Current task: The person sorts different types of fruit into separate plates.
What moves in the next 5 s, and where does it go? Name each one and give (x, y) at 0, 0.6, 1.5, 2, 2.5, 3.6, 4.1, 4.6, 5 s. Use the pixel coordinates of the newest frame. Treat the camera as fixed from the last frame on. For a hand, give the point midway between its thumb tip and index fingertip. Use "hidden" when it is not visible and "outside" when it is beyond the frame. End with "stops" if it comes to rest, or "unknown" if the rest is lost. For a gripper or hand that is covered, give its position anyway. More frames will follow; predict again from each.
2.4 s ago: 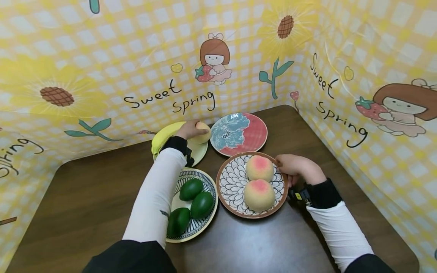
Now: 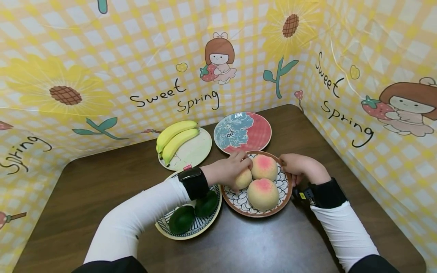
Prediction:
yellow banana: (173, 130) (173, 130) (173, 130) (173, 130) (179, 130) (185, 130) (183, 127) (199, 115) (231, 122)
left hand: (237, 181) (240, 184) (173, 148) (166, 149) (162, 137) (174, 131) (172, 127) (189, 117) (220, 124)
right hand: (272, 168) (271, 168) (259, 141) (257, 140) stops

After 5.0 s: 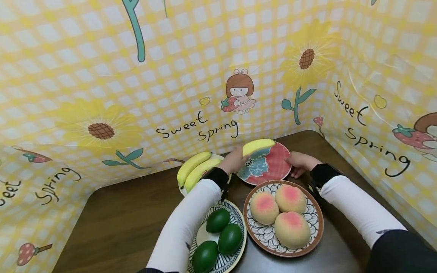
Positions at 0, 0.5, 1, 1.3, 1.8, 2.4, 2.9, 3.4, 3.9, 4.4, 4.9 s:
yellow banana: (251, 147) (262, 157) (264, 159) stops
left hand: (239, 149) (250, 157) (251, 160) (252, 159) (218, 143) (183, 148) (190, 162) (192, 166) (192, 167) (194, 169) (196, 170)

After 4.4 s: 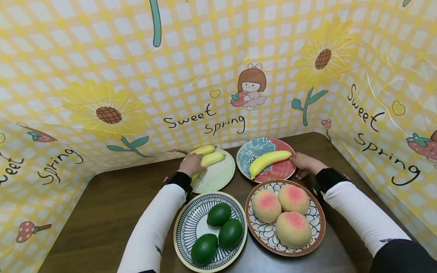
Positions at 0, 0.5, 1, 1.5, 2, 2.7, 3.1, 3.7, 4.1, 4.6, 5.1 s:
yellow banana: (205, 162) (206, 162) (206, 147) (235, 142) (255, 145) (258, 151) (260, 151) (257, 154) stops
left hand: (198, 163) (199, 163) (200, 147) (228, 142) (246, 146) (249, 149) (251, 151) (230, 139) (198, 150) (188, 160) (188, 159)

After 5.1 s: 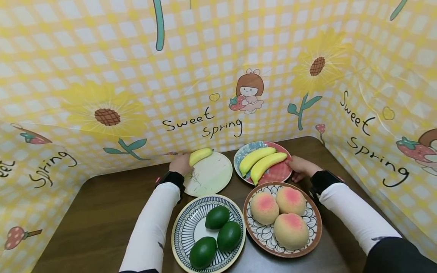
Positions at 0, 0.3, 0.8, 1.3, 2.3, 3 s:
yellow banana: (195, 157) (195, 157) (195, 152) (216, 141) (248, 146) (251, 148)
left hand: (186, 162) (185, 161) (185, 152) (205, 143) (236, 146) (240, 148)

